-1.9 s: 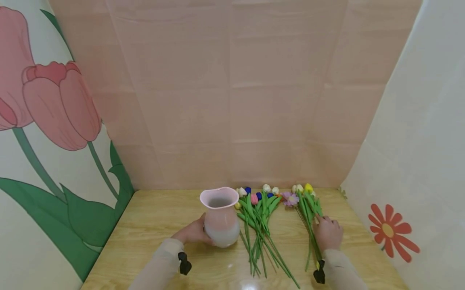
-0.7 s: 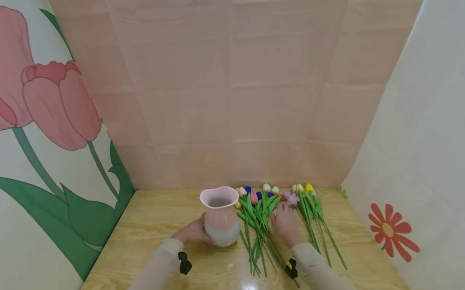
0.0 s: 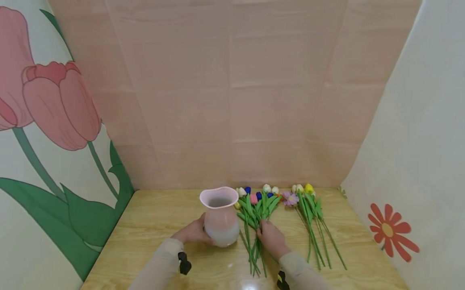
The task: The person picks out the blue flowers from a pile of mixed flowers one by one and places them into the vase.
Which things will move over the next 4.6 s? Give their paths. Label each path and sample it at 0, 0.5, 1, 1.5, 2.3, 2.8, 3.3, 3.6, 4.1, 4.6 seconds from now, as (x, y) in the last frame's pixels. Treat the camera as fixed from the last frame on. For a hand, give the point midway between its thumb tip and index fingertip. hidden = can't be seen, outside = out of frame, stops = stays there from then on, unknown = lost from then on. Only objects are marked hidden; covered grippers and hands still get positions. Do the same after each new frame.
pale pink tulip: (254, 216) (256, 199) (287, 182) (311, 202) (311, 209) stops
white tulip: (264, 211) (264, 211) (264, 211) (264, 211) (264, 211) (264, 211) (264, 211) (264, 210) (265, 210) (270, 201)
right hand: (271, 229) (278, 213) (303, 197) (326, 210) (326, 222) (303, 208) (284, 212) (273, 224) (274, 224) (284, 212)

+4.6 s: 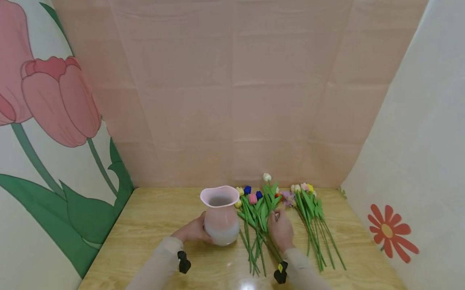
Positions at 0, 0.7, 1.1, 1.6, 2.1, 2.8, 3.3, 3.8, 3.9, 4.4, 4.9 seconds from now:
white tulip: (271, 201) (294, 184) (308, 196) (311, 207) stops
pink tulip: (261, 222) (261, 222) (261, 222) (261, 222) (261, 222) (261, 222) (261, 222) (260, 221) (260, 221) (262, 218) (267, 195)
right hand: (284, 212) (309, 199) (324, 207) (325, 220) (327, 222) (313, 214) (282, 218) (279, 226) (279, 227) (277, 221) (282, 201)

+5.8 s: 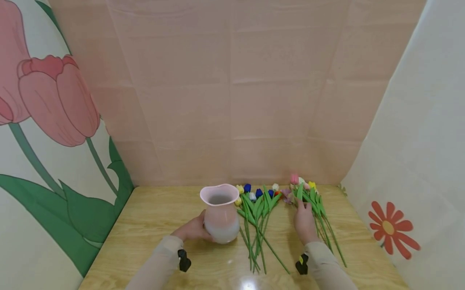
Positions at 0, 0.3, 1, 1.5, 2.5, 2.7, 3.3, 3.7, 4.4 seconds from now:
pink tulip: (300, 199) (300, 202) (299, 205) (293, 209) (297, 213) stops
cream tulip: (270, 206) (270, 206) (270, 206) (270, 206) (270, 206) (270, 207) (272, 206) (280, 187) (298, 194)
right hand: (309, 204) (311, 210) (310, 212) (302, 206) (276, 224) (277, 226) (282, 222) (293, 201) (313, 206)

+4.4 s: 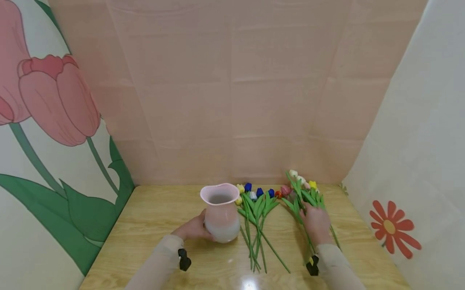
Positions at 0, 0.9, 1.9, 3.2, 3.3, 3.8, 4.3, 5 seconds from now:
pale blue tulip: (258, 213) (258, 213) (258, 213) (270, 184) (276, 183) (297, 184) (300, 197) (299, 199)
right hand: (313, 206) (317, 215) (270, 226) (288, 204) (293, 201) (311, 198) (316, 208) (314, 212)

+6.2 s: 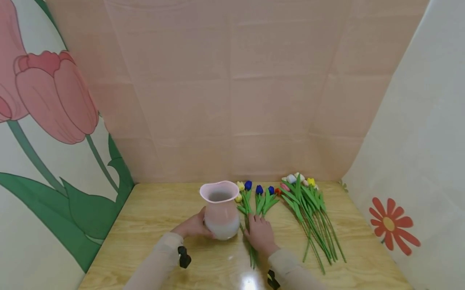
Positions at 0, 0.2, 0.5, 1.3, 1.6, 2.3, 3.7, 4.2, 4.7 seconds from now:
pale yellow tulip: (247, 208) (247, 207) (247, 208) (269, 180) (289, 176) (311, 198) (311, 204) stops
right hand: (260, 222) (260, 224) (260, 224) (282, 196) (302, 194) (320, 208) (263, 223) (261, 231) (255, 229)

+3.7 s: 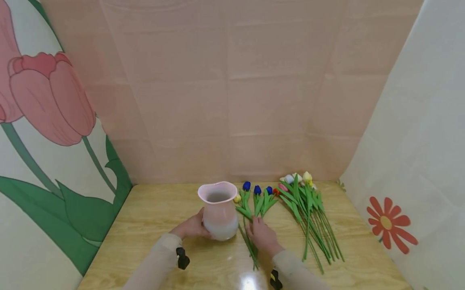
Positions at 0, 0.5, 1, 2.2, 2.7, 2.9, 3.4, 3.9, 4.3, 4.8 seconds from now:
cream tulip: (241, 230) (241, 230) (240, 228) (248, 191) (286, 179) (298, 182) (308, 194) stops
right hand: (261, 223) (260, 231) (253, 229) (269, 203) (299, 193) (311, 195) (321, 212) (309, 206) (281, 214) (272, 226)

